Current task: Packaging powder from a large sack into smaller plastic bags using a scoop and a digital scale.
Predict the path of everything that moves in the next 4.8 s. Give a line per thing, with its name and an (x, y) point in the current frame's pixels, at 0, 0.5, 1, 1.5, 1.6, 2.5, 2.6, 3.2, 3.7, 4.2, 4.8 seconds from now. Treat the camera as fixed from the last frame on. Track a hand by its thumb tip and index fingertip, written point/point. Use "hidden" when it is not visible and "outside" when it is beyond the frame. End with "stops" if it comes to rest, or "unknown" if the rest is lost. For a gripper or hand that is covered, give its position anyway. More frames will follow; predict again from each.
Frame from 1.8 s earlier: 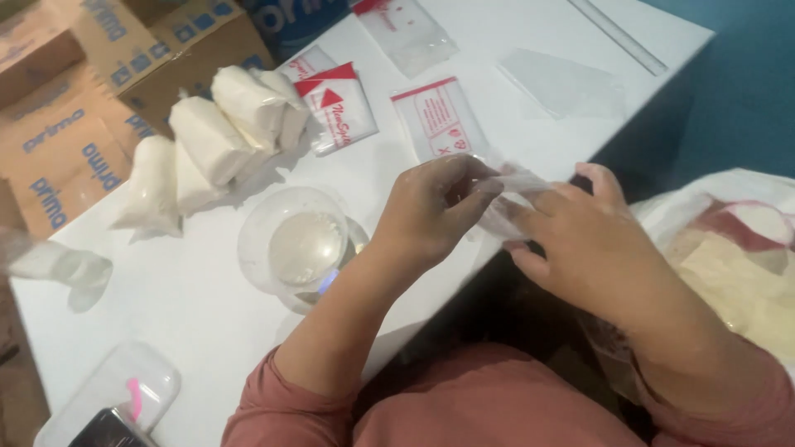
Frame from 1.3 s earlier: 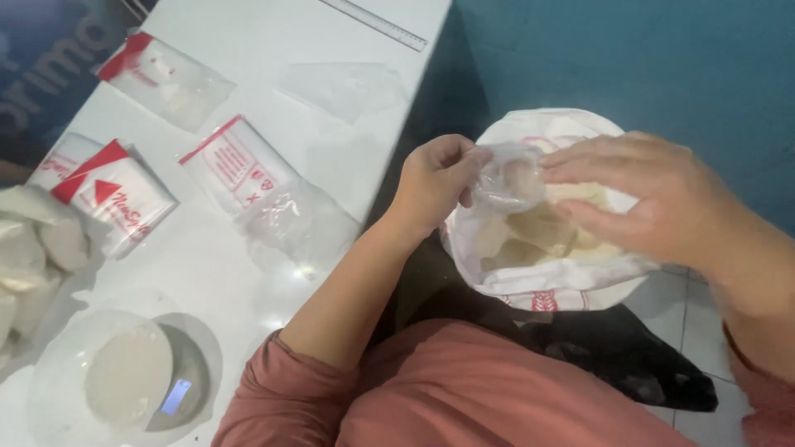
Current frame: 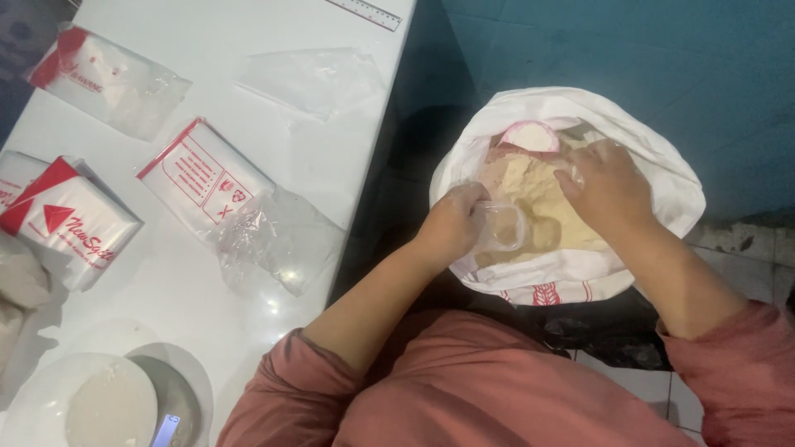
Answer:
small clear plastic bag: (497, 231) (507, 217) (496, 207) (503, 213) (507, 221) (495, 222) (501, 219) (501, 213) (491, 199) stops
clear plastic scoop: hidden hidden (542, 228) (592, 195) (595, 186) (512, 194) (549, 179) (549, 205) (550, 221) (560, 178) (505, 188)
left hand: (481, 204)/(488, 198) (488, 191)/(487, 190) (478, 185)/(475, 185) (481, 195)/(476, 206) (483, 202)/(476, 215) (478, 204)/(477, 204) (475, 202)/(477, 203) (483, 198)/(484, 200) (460, 178)/(461, 181) (482, 185)/(476, 195) (483, 195)/(485, 197)
right hand: (561, 174)/(573, 158) (519, 214)/(519, 202) (528, 207)/(532, 203) (590, 168)/(588, 176) (602, 154)/(591, 150) (508, 192)/(518, 177) (542, 173)/(554, 168) (522, 220)/(525, 214) (544, 195)/(544, 193) (564, 150)/(561, 146) (503, 184)/(517, 172)

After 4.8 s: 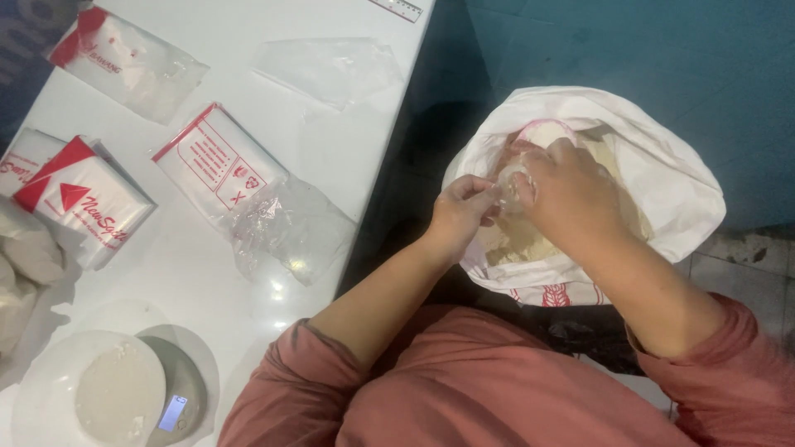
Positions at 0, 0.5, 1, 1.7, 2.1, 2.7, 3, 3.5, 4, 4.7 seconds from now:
clear plastic scoop: (519, 184) (573, 209) (546, 234) (595, 178) (542, 191) (580, 185) (568, 207) (551, 238) (604, 193) (530, 187)
left hand: (495, 190)/(497, 192) (483, 174)/(484, 176) (486, 173)/(487, 175) (490, 179)/(489, 187) (500, 192)/(502, 194) (484, 182)/(487, 183) (483, 184)/(486, 185) (480, 178)/(488, 179) (488, 180)/(494, 190) (494, 190)/(500, 195)
right hand: (517, 179)/(532, 168) (572, 195)/(584, 199) (530, 207)/(529, 205) (606, 148)/(605, 138) (530, 184)/(537, 181) (580, 177)/(595, 172) (535, 223)/(542, 214) (548, 212)/(548, 208) (604, 167)/(608, 143) (532, 185)/(536, 176)

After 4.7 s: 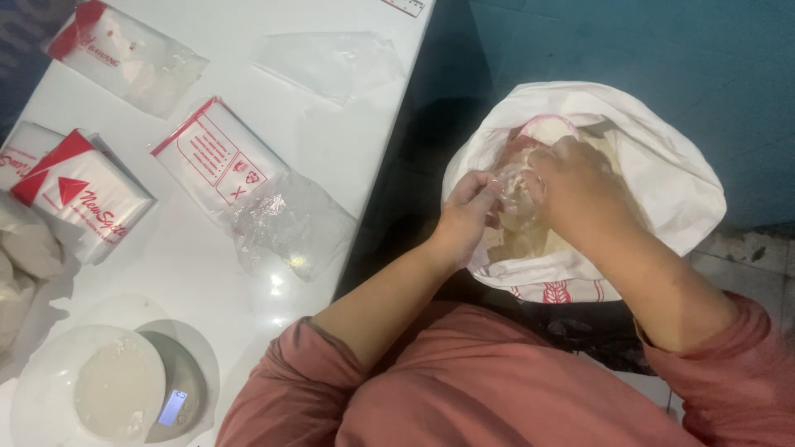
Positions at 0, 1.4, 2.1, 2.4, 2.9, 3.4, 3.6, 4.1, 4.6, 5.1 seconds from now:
small clear plastic bag: (513, 202) (512, 183) (516, 201) (517, 203) (513, 192) (513, 181) (514, 185) (519, 193) stops
clear plastic scoop: (530, 181) (536, 225) (565, 182) (538, 176) (560, 226) (521, 228) (522, 234) (589, 180) (553, 182) (571, 184)
left hand: (495, 185)/(500, 190) (483, 172)/(489, 173) (499, 181)/(499, 190) (499, 185)/(503, 190) (482, 177)/(487, 178) (486, 175)/(489, 176) (490, 174)/(491, 176) (496, 175)/(495, 181) (512, 188)/(511, 193) (497, 185)/(501, 183)
right hand: (533, 179)/(537, 170) (546, 195)/(543, 197) (580, 159)/(571, 158) (529, 170)/(536, 162) (542, 220)/(545, 214) (511, 225)/(514, 223) (526, 207)/(524, 209) (599, 148)/(592, 156) (558, 154)/(555, 167) (569, 181)/(573, 169)

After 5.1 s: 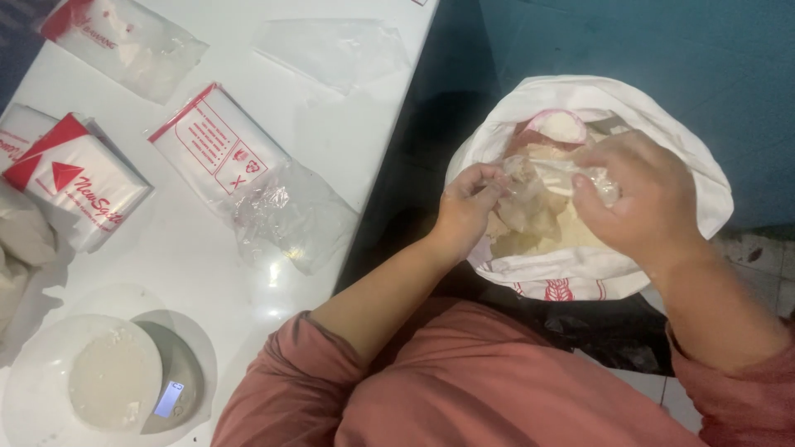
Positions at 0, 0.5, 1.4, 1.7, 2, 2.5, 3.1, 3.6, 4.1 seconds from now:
small clear plastic bag: (525, 194) (524, 178) (521, 194) (525, 198) (528, 198) (529, 198) (531, 178) (530, 175) (525, 197)
clear plastic scoop: (579, 181) (583, 184) (589, 187) (572, 170) (549, 177) (559, 186) (540, 214) (528, 232) (590, 174)
left hand: (502, 180)/(507, 178) (497, 174)/(503, 175) (498, 172)/(499, 177) (503, 174)/(502, 181) (516, 187)/(513, 193) (509, 191)/(514, 193) (496, 175)/(502, 175) (497, 175)/(499, 177) (499, 176)/(499, 182)
right hand: (577, 178)/(581, 166) (501, 232)/(503, 223) (599, 155)/(594, 158) (587, 143)/(582, 145) (562, 153)/(554, 158) (556, 173)/(567, 170) (498, 229)/(505, 220) (529, 204)/(529, 205) (620, 148)/(605, 153)

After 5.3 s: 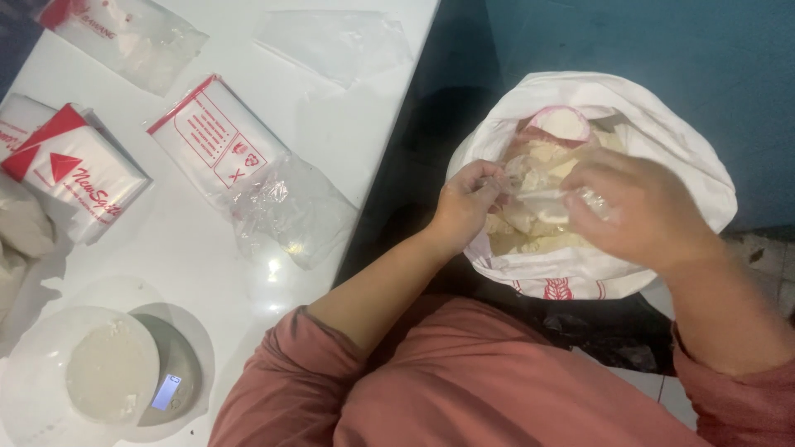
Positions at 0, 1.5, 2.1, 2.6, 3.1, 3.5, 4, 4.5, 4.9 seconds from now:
small clear plastic bag: (530, 184) (535, 200) (532, 190) (539, 188) (539, 174) (539, 171) (536, 181) stops
clear plastic scoop: (565, 204) (562, 180) (545, 174) (588, 176) (542, 212) (517, 232) (596, 192) (562, 159) (589, 176)
right hand: (571, 200)/(573, 192) (595, 155)/(578, 156) (560, 167)/(566, 171) (591, 176)/(591, 159) (505, 237)/(514, 236) (522, 222)/(523, 216) (610, 159)/(609, 162) (561, 145)/(564, 146) (584, 172)/(582, 161)

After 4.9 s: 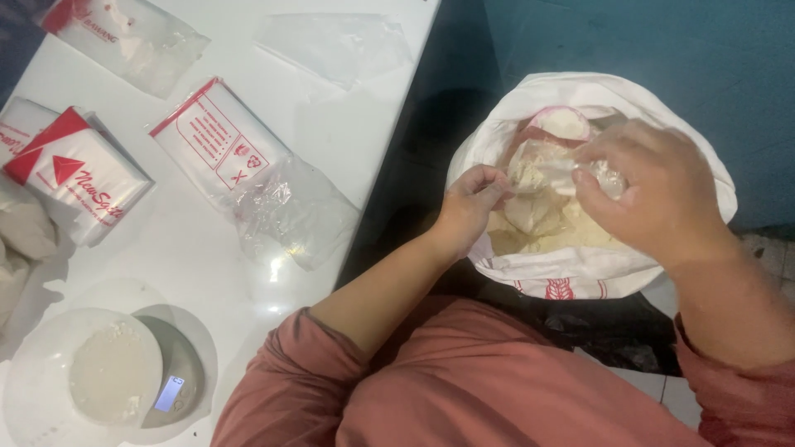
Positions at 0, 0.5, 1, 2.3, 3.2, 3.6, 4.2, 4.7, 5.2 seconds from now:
small clear plastic bag: (535, 186) (537, 173) (535, 172) (532, 186) (569, 181) (582, 178) (592, 195) (600, 189) (624, 172)
clear plastic scoop: (588, 176) (556, 209) (535, 232) (626, 176) hidden hidden hidden hidden hidden
left hand: (506, 180)/(506, 187) (502, 182)/(508, 184) (504, 179)/(512, 183) (507, 183)/(509, 189) (550, 155)/(552, 167) (561, 148)/(563, 156) (590, 155)/(590, 163) (601, 255)/(562, 131) (587, 242)/(566, 178)
right hand: (583, 173)/(581, 161) (512, 242)/(521, 241) (542, 205)/(540, 198) (600, 171)/(615, 166) (615, 161)/(617, 175) (632, 159)/(631, 172) (598, 244)/(584, 125) (653, 141)/(636, 165) (700, 109)/(688, 109)

